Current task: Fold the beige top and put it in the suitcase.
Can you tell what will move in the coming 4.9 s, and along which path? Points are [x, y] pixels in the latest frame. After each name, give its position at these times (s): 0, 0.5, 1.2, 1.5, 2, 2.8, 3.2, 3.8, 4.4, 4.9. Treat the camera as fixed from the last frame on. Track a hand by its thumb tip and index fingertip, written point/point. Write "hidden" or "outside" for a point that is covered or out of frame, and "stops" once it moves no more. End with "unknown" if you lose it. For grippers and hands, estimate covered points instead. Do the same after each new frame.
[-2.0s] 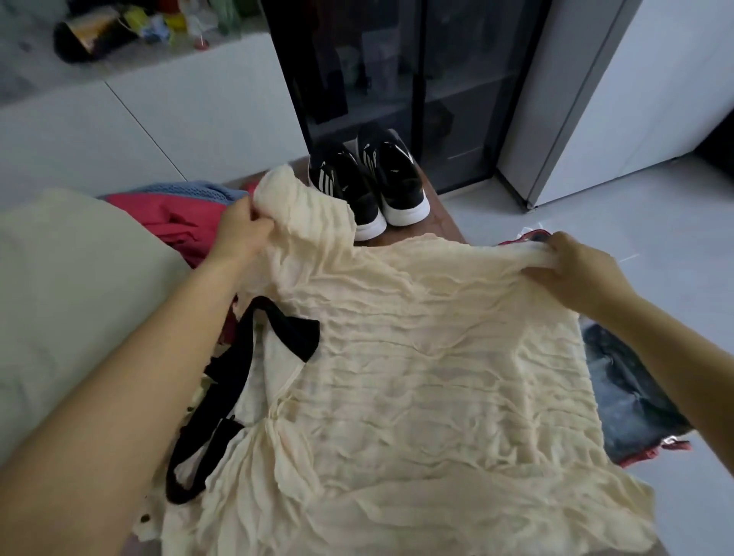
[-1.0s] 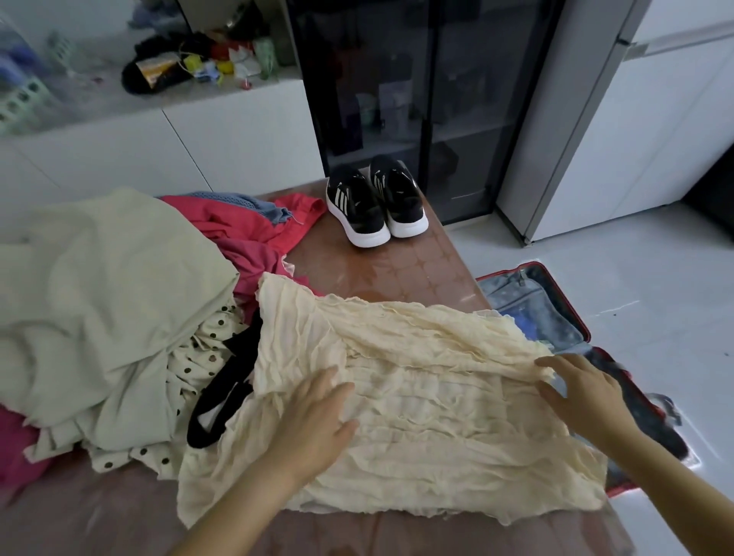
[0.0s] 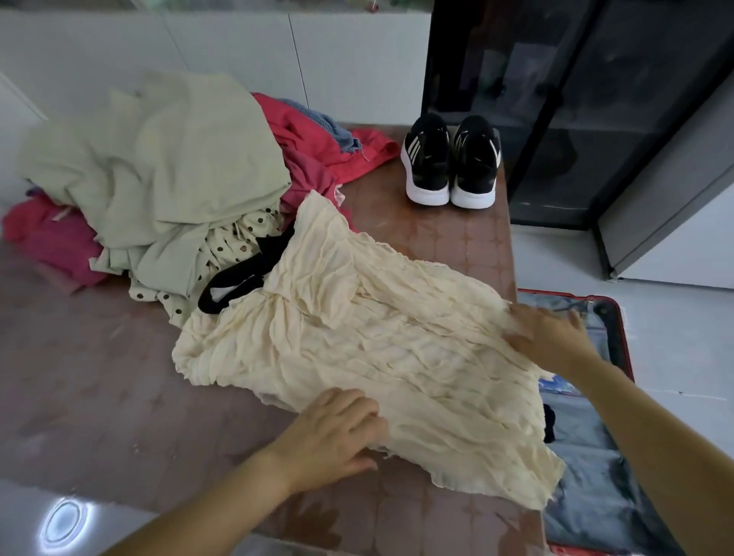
beige ruffled top with black collar: [384, 350] [381, 347] [359, 356] [348, 351] [349, 349] [367, 415] [342, 369] [335, 360] [347, 351] [385, 334]
left hand: [379, 468]/[381, 426] [491, 552]/[481, 476] [411, 454]/[414, 434] [308, 409]/[288, 384] [394, 465]/[373, 412] [292, 532]/[288, 536] [231, 364]/[247, 359] [268, 368]/[234, 364] [300, 314]/[284, 297] [371, 336]/[372, 307]
right hand: [505, 334]/[512, 309] [511, 338]/[522, 328] [472, 311]/[478, 315] [426, 278]/[431, 284] [472, 334]/[431, 308] [489, 433]/[484, 434] [392, 299]/[395, 301] [380, 310]/[410, 275] [383, 309]/[396, 297] [397, 313]/[422, 308]

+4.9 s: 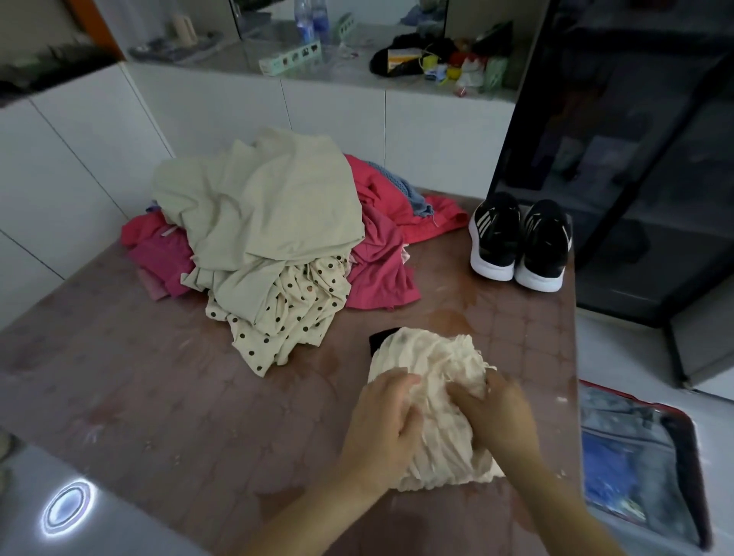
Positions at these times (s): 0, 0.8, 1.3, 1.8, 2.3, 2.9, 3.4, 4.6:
beige ruffled top with black collar: [434, 404] [441, 472] [443, 477] [440, 517] outside outside outside outside
left hand: [423, 405]/[426, 374] [412, 469]/[345, 426] [437, 494]/[381, 419] [416, 495]/[387, 423] outside/[672, 555] outside outside/[642, 535] outside/[618, 547]
right hand: [448, 384]/[474, 384] [468, 489]/[476, 497] [453, 442]/[516, 413] [480, 505]/[500, 484] outside outside outside outside

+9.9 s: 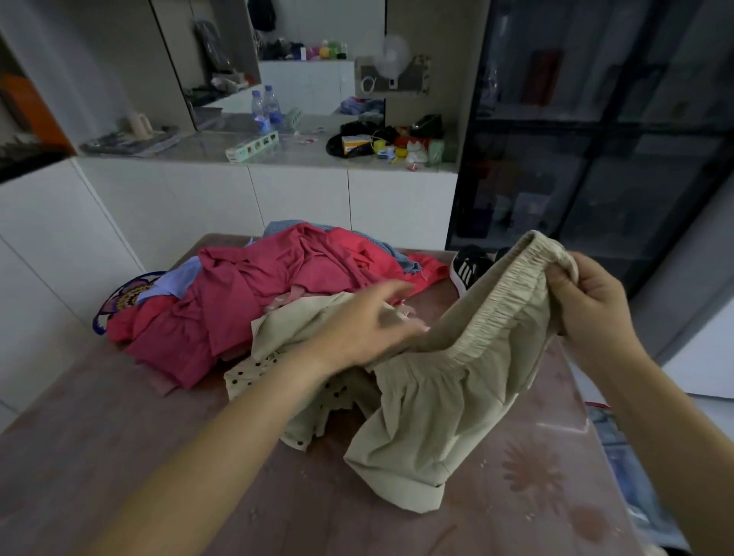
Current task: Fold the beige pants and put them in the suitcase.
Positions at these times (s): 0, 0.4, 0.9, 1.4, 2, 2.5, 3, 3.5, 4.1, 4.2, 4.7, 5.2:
beige elastic-waist pants: [442, 378] [444, 389] [434, 401] [434, 360] [632, 431] [727, 368] [625, 523] outside outside outside hidden hidden
left hand: [422, 326]/[414, 285] [438, 376]/[412, 374] [446, 344]/[442, 345] [525, 201]/[537, 203] [491, 275]/[492, 277] [579, 161]/[545, 143] [613, 323]/[607, 298] [608, 385]/[588, 361] [701, 532]/[709, 514] outside unknown
right hand: [550, 264]/[529, 260] [571, 269]/[558, 274] [487, 344]/[512, 296] [425, 350]/[463, 303] outside outside [606, 342]/[550, 204] [730, 455]/[598, 344] outside unknown

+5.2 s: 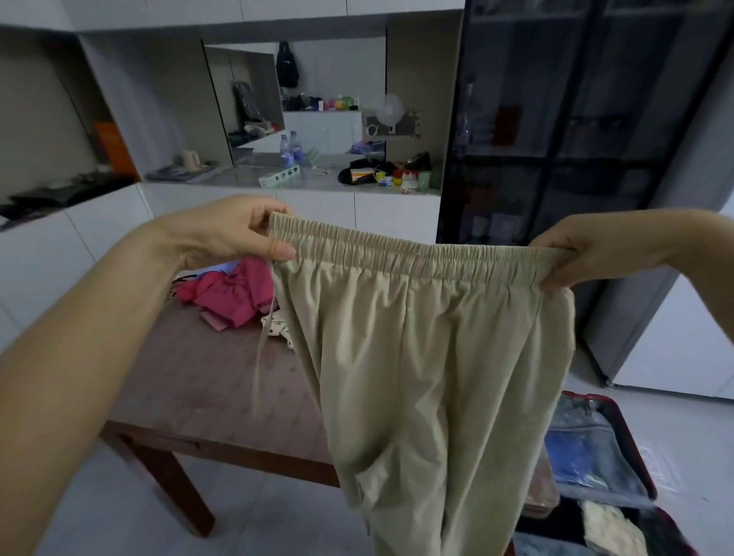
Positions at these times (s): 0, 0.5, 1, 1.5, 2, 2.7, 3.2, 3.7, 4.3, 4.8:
beige elastic-waist pants: [430, 378] [385, 387] [412, 345] [446, 320] [458, 305] [486, 336] hidden hidden hidden hidden
left hand: [298, 262]/[304, 239] [387, 258]/[399, 233] [405, 221]/[409, 197] [419, 210]/[408, 190] [433, 263]/[439, 257] [441, 327]/[439, 312] unknown
right hand: [541, 295]/[525, 296] [431, 233]/[432, 211] [445, 162]/[436, 164] [449, 180]/[445, 158] [478, 171]/[460, 154] [483, 208]/[470, 200] unknown

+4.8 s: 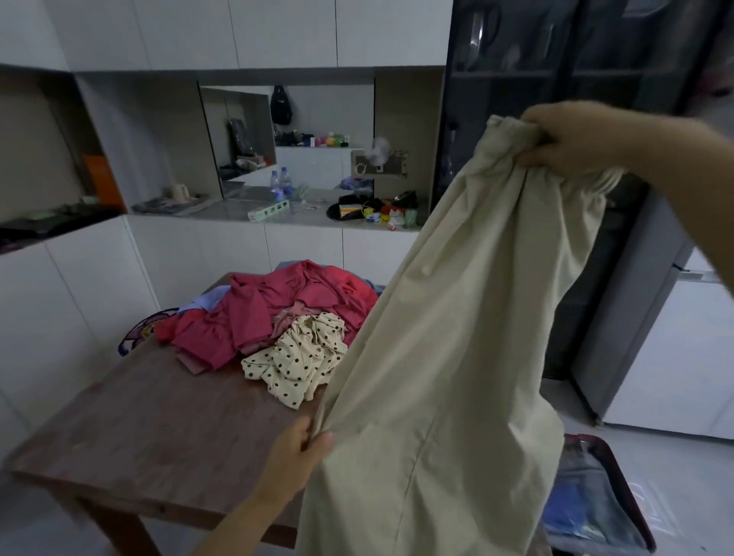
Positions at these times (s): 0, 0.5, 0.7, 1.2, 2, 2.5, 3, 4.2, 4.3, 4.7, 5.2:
beige elastic-waist pants: hidden [365, 370] [357, 378] [379, 381] [417, 362] [400, 376] [395, 396] [427, 382] [425, 387] [415, 414] [413, 416]

